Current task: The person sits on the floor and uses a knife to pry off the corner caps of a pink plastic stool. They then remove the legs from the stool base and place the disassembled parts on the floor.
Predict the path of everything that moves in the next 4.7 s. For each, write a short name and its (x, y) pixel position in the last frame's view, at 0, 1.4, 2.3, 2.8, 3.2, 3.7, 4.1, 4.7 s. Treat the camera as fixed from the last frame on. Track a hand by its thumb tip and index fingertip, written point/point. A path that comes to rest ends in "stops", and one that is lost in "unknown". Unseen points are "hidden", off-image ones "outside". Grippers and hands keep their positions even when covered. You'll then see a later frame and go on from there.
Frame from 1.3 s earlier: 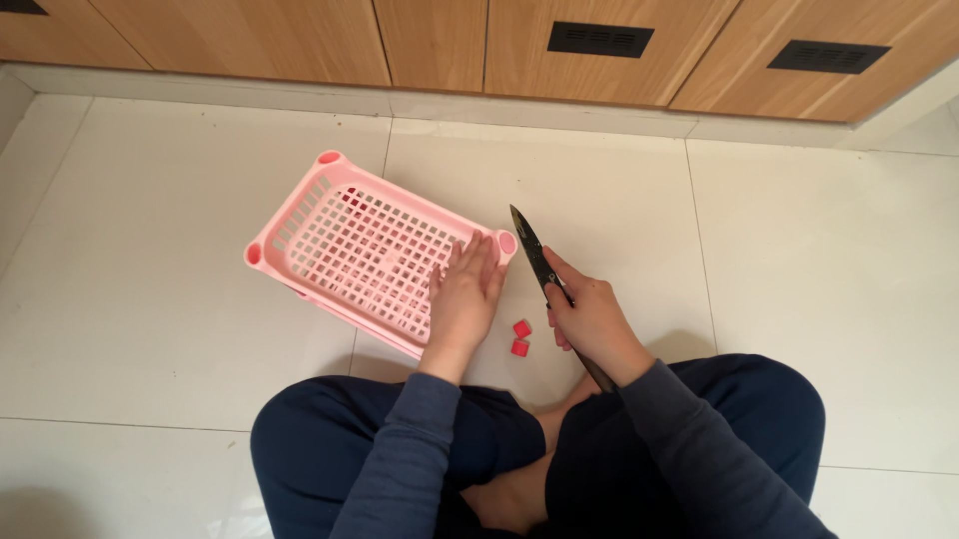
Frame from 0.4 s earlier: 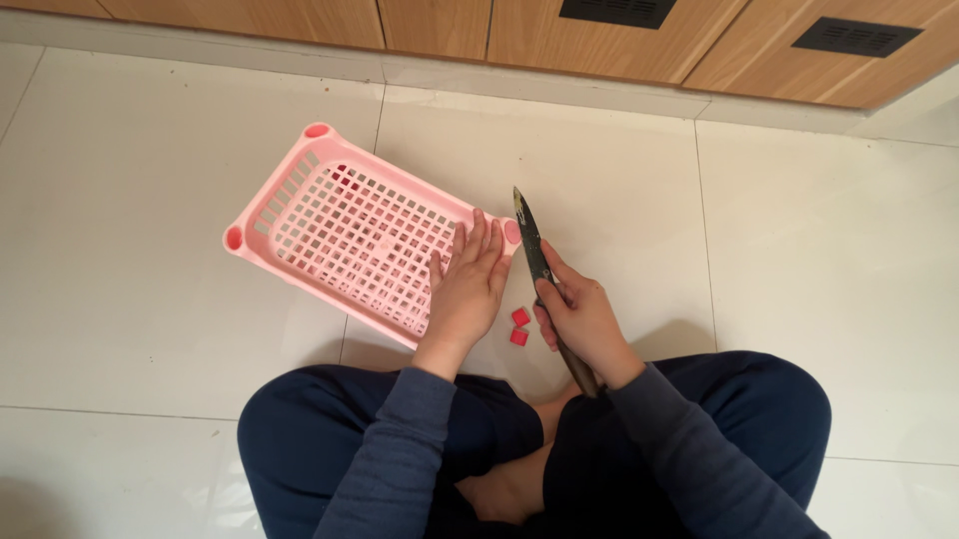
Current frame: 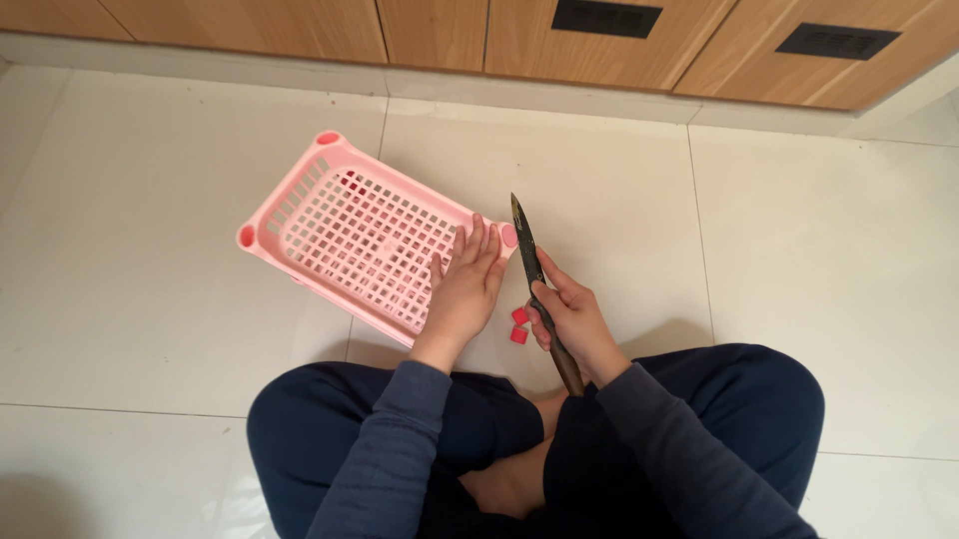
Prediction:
black knife: (541, 290) (589, 292) (589, 304) stops
pink perforated top tray: (381, 244) (381, 244) (382, 240) (374, 208) (373, 192) (352, 206) (350, 226) (354, 237)
pink base tray with red legs: (393, 279) (393, 279) (393, 277) (405, 278) (401, 280) (366, 305) (349, 341) (356, 354)
red tube leg: hidden hidden hidden (501, 221) (504, 205) (480, 229) (477, 258) (483, 263)
red tube leg: hidden hidden hidden (445, 326) (443, 304) (447, 312) (445, 321) (459, 326)
left hand: (504, 262)/(496, 228) (519, 352)/(526, 335) (444, 356)/(406, 321) (446, 303)/(429, 271) (446, 262)/(433, 233) (438, 250)/(442, 233) (425, 259)/(423, 247) (455, 259)/(436, 263)
right hand: (538, 284)/(536, 247) (576, 298)/(589, 283) (471, 362)/(473, 326) (447, 302)/(432, 293) (446, 264)/(428, 277) (457, 260)/(434, 274) (467, 247)/(427, 270) (483, 250)/(449, 291)

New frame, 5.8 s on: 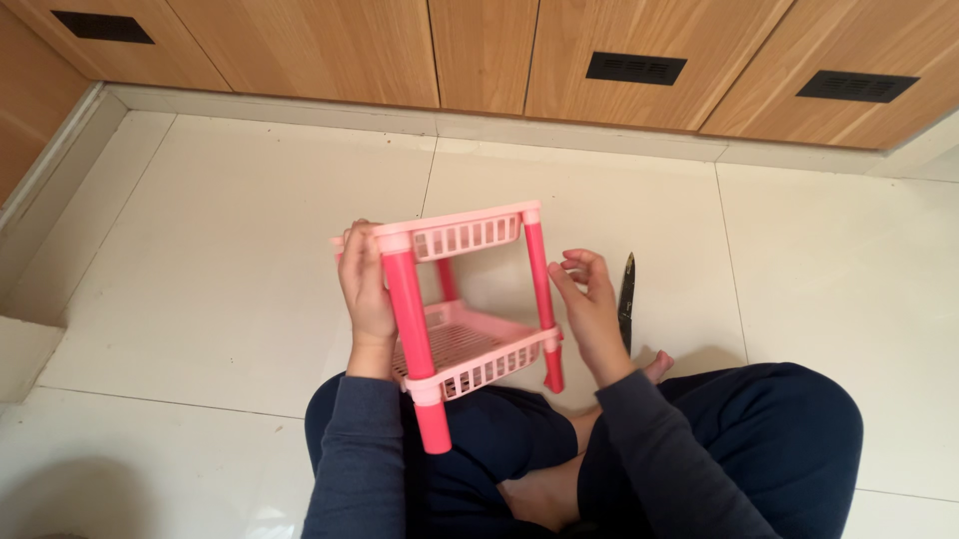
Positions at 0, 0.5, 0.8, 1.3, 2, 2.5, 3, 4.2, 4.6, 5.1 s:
pink perforated top tray: (437, 234) (448, 248) (427, 245) (474, 256) (449, 254) (447, 228) (469, 248) (492, 272) (512, 384) (497, 412)
pink base tray with red legs: (468, 347) (453, 372) (463, 363) (506, 355) (500, 353) (516, 315) (547, 337) (621, 278) (674, 360) (668, 392)
red tube leg: (539, 275) (524, 303) (499, 324) (465, 351) (478, 343) (547, 222) (576, 252) (569, 174) (566, 254) (548, 308)
red tube leg: (408, 314) (373, 313) (346, 311) (388, 370) (377, 366) (452, 342) (463, 352) (586, 342) (677, 420) (671, 481)
left hand: (376, 242)/(392, 247) (396, 239)/(379, 219) (520, 221)/(479, 238) (474, 238)/(433, 264) (432, 218)/(427, 260) (439, 240)/(424, 268) (467, 250)/(449, 265) (521, 365)/(519, 320) (612, 475)/(585, 408) (569, 500)/(561, 476)
right hand: (556, 263)/(562, 253) (536, 268)/(501, 285) (493, 273)/(468, 293) (439, 300)/(431, 323) (455, 311)/(449, 325) (518, 282)/(536, 253) (423, 341)/(436, 338) (565, 381)/(572, 341) (640, 481)/(638, 417) (664, 518)/(655, 487)

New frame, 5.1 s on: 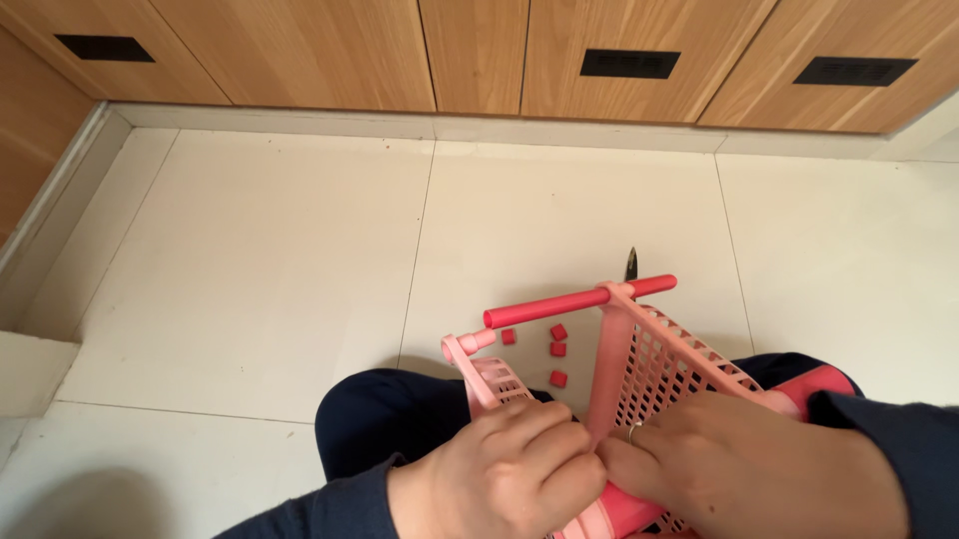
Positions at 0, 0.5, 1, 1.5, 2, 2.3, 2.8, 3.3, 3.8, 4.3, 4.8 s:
pink perforated top tray: (498, 412) (494, 416) (498, 381) (510, 378) (500, 380) (507, 382) (513, 395) (498, 386) (480, 304) (481, 363) (491, 416)
pink base tray with red legs: (667, 389) (661, 394) (590, 303) (615, 394) (611, 388) (618, 390) (631, 370) (611, 359) (585, 268) (588, 307) (609, 396)
red tube leg: (545, 308) (537, 322) (475, 215) hidden hidden hidden hidden hidden (529, 374) (543, 450) hidden
red tube leg: (674, 479) (684, 462) (640, 428) (548, 279) (518, 266) (519, 268) (544, 270) (515, 268) (521, 285) hidden hidden
left hand: (568, 498)/(560, 474) (566, 500)/(543, 456) (405, 248)/(414, 270) (543, 342)/(536, 283) (538, 333)/(525, 301) (536, 338)/(531, 302) (549, 428)/(540, 386) (537, 343)/(520, 333) (467, 230)/(459, 202) (557, 333)/(528, 268) (565, 387)/(534, 328)
right hand: (667, 516)/(658, 485) (660, 522)/(623, 446) (627, 521)/(597, 447) (557, 348)/(548, 299) (535, 351)/(541, 318) (532, 351)/(544, 320) (550, 436)/(558, 397) (588, 411)/(595, 329) (518, 352)/(510, 315) (568, 328)/(544, 275) (573, 383)/(548, 324)

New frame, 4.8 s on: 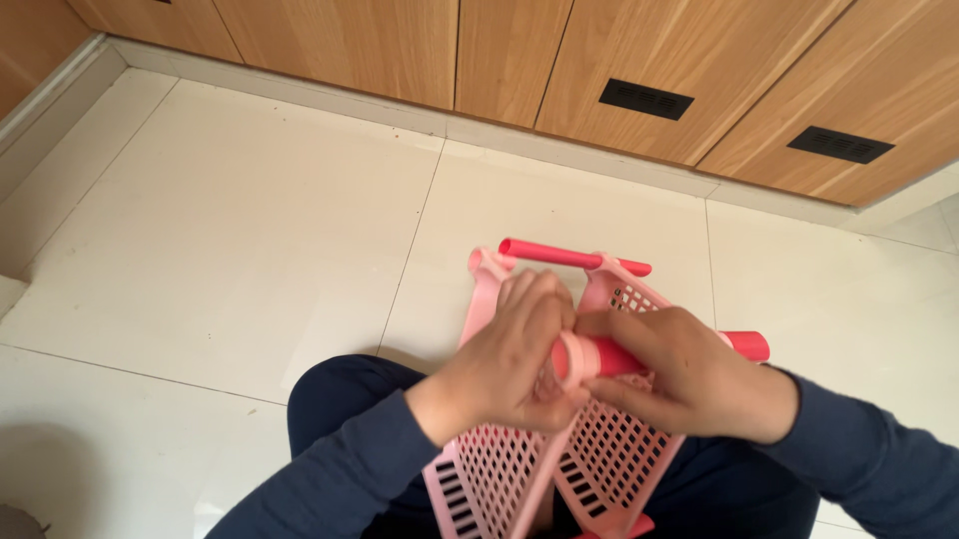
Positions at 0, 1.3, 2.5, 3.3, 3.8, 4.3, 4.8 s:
pink perforated top tray: (502, 412) (406, 226) (484, 232) stops
pink base tray with red legs: (626, 407) (596, 226) (660, 204) (686, 203) (676, 213) (671, 201) (656, 209)
red tube leg: hidden (498, 224) (604, 132) (622, 131) (611, 144) (606, 135) (581, 151)
red tube leg: hidden (527, 135) (671, 97) (694, 89) (676, 105) (671, 92) (643, 102)
small red corner cap: hidden (512, 329) (490, 335) (509, 263) stops
small red corner cap: (543, 325) (543, 325) (543, 325) (543, 325) (538, 318) (477, 274) (488, 273)
left hand: (581, 393)/(561, 331) (477, 284)/(483, 269) (496, 357)/(498, 324) (513, 268)/(504, 255) (535, 321)/(544, 319) (486, 279)/(477, 275) (561, 404)/(561, 382)
right hand: (590, 390)/(574, 330) (710, 247)/(703, 253) (748, 259)/(740, 257) (791, 266)/(778, 267) (786, 263)/(775, 267) (776, 260)/(761, 262) (765, 255)/(756, 258)

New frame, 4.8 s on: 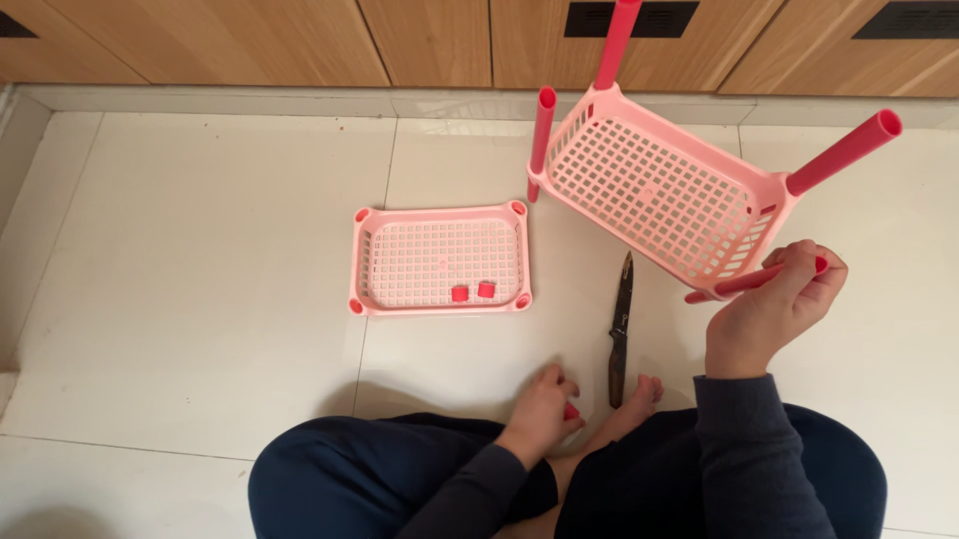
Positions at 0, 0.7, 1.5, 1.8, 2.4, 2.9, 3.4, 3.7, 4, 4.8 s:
pink perforated top tray: (441, 259) (441, 259) (441, 259) (441, 259) (442, 261) (459, 202) (471, 187) stops
pink base tray with red legs: (655, 192) (618, 184) (579, 208) (596, 201) (592, 203) (625, 186) (515, 235) (427, 327) (364, 381) (389, 368)
red tube leg: (542, 130) (492, 145) (447, 200) (468, 178) (462, 184) (493, 162) (406, 260) (407, 394) (410, 486) outside
red tube leg: (616, 42) (563, 41) (500, 82) (529, 72) (518, 71) (557, 33) (428, 97) (412, 202) (399, 260) (453, 274)
small red corner cap: (569, 410) (438, 297) (424, 291) stops
small red corner cap: (540, 448) (540, 448) (527, 400) (442, 267) (466, 205) stops
left hand: (575, 423)/(572, 398) (442, 299)/(449, 275) (540, 384)/(541, 393) (457, 271)/(444, 266) (463, 317)/(466, 296) (486, 248)/(486, 242) (398, 302)/(388, 268) (387, 398)/(344, 366) (402, 431)/(353, 405) (407, 360)/(349, 328)
right hand: (817, 246)/(804, 248) (762, 250)/(758, 254) (718, 269)/(715, 267) (727, 255)/(721, 262) (738, 262)/(737, 262) (797, 277)/(792, 283) (714, 286)/(696, 296) (596, 361)/(588, 373) (546, 363)/(542, 357) (406, 481)/(418, 442)

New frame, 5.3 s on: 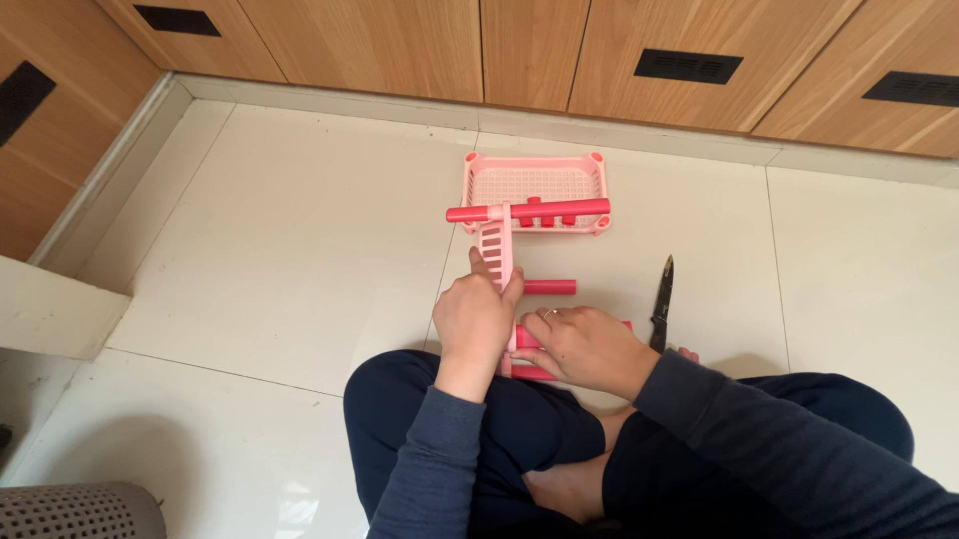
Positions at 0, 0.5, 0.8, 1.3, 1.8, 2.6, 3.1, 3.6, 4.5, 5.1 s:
pink base tray with red legs: (498, 284) (490, 300) (473, 296) (495, 283) (498, 281) (522, 334) (535, 361) (544, 371) (564, 405) (548, 390)
red tube leg: (572, 334) (582, 299) (629, 279) (528, 198) (496, 190) stops
red tube leg: (559, 208) (546, 221) (507, 209) (557, 214) (564, 218) (598, 261) (618, 312) (629, 334) (666, 435) (680, 348)
left hand: (519, 273)/(470, 251) (490, 295)/(458, 251) (473, 296)/(449, 254) (518, 295)/(496, 240) (520, 302)/(500, 243) (522, 282)/(491, 235) (549, 329)/(527, 306) (554, 355)/(519, 330) (596, 459)/(585, 404) (549, 412)/(531, 371)
right hand: (527, 359)/(539, 332) (575, 322)/(581, 288) (633, 267)/(621, 272) (524, 203)/(534, 202) (526, 194)/(518, 187) (556, 283)/(551, 264) (571, 332)/(564, 306) (583, 356)/(577, 327) (613, 459)/(614, 421) (675, 382)/(662, 342)

